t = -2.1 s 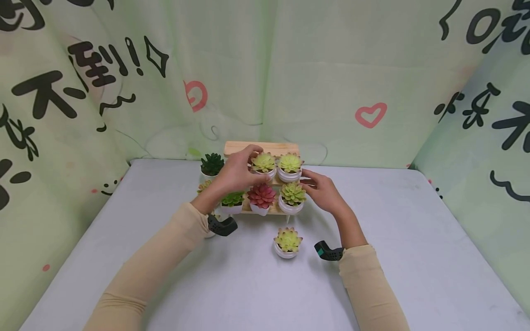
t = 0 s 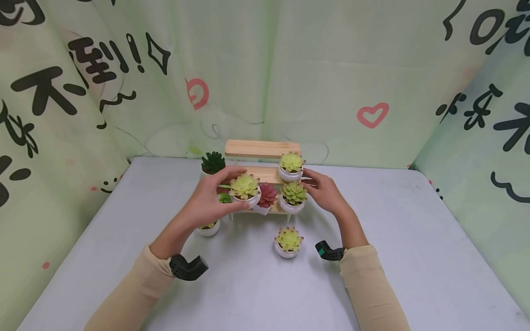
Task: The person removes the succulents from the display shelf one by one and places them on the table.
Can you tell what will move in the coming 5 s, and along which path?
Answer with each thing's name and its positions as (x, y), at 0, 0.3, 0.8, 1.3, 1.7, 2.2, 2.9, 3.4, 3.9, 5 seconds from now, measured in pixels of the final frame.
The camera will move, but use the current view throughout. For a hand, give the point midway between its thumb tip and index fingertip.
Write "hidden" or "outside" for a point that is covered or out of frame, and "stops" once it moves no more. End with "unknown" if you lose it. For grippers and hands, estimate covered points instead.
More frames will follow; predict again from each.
yellow-green succulent in white pot: (245, 190) (244, 198) (246, 204) (249, 214) (251, 224) (255, 237) (258, 242) (263, 242) (264, 242) (260, 240)
left hand: (257, 187) (254, 194) (257, 201) (260, 210) (262, 221) (266, 232) (268, 238) (273, 237) (274, 236) (269, 232)

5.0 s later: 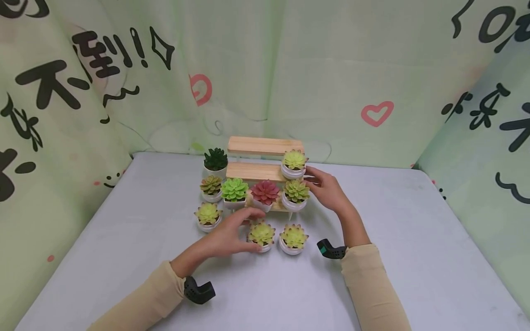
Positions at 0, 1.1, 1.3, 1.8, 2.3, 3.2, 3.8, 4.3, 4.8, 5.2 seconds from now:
left hand: (271, 230) (273, 228) (273, 228) (273, 226) (276, 211) (282, 183) (287, 168) (291, 163) (296, 162) (299, 162)

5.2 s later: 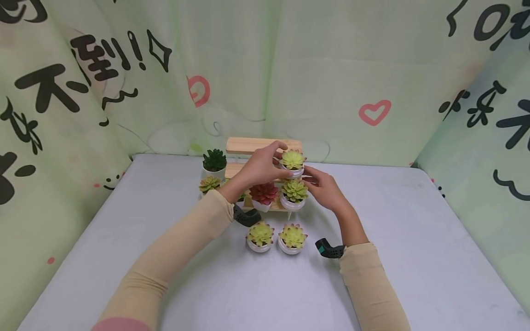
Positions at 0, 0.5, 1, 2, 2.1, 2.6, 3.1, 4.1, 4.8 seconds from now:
yellow-green succulent in white pot: (291, 164) (291, 164) (291, 164) (287, 163) (286, 164) (277, 167) (263, 171) (240, 184) (229, 191)
left hand: (297, 162) (301, 164) (300, 164) (296, 162) (295, 163) (287, 166) (272, 170) (251, 182) (239, 189)

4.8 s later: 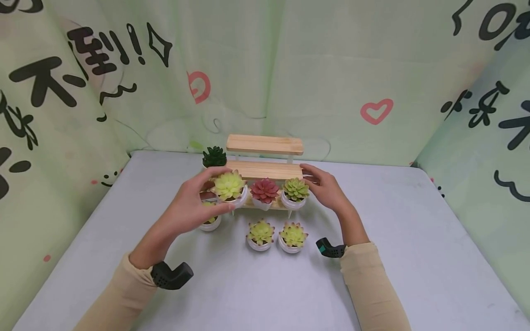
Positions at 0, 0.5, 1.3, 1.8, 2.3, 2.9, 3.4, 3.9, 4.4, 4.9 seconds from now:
yellow-green succulent in white pot: (230, 189) (230, 192) (224, 214) (225, 228) (227, 235) (227, 234) stops
left hand: (240, 187) (240, 190) (237, 212) (239, 225) (241, 232) (240, 231) (241, 230) (241, 228) (240, 227) (233, 218)

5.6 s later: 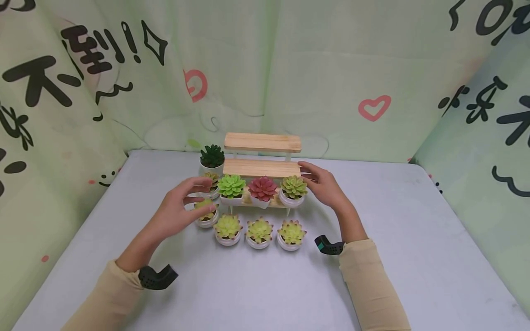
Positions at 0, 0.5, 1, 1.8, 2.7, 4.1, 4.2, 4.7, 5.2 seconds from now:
left hand: (222, 194) (221, 187) (222, 174) (232, 164) stops

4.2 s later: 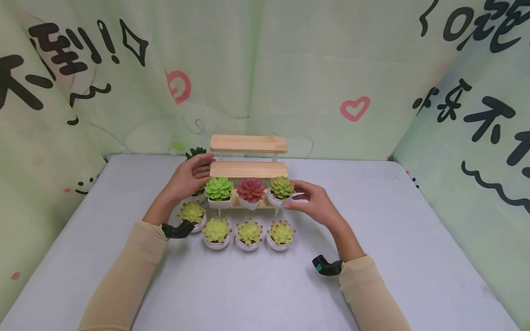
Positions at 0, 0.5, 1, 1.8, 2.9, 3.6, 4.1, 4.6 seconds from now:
olive-green succulent in white pot: (281, 191) (280, 192) (281, 191) (301, 187) (296, 185) (295, 178) (294, 174) (295, 173)
right hand: (291, 193) (288, 193) (288, 192) (306, 188) (302, 184) (299, 177) stops

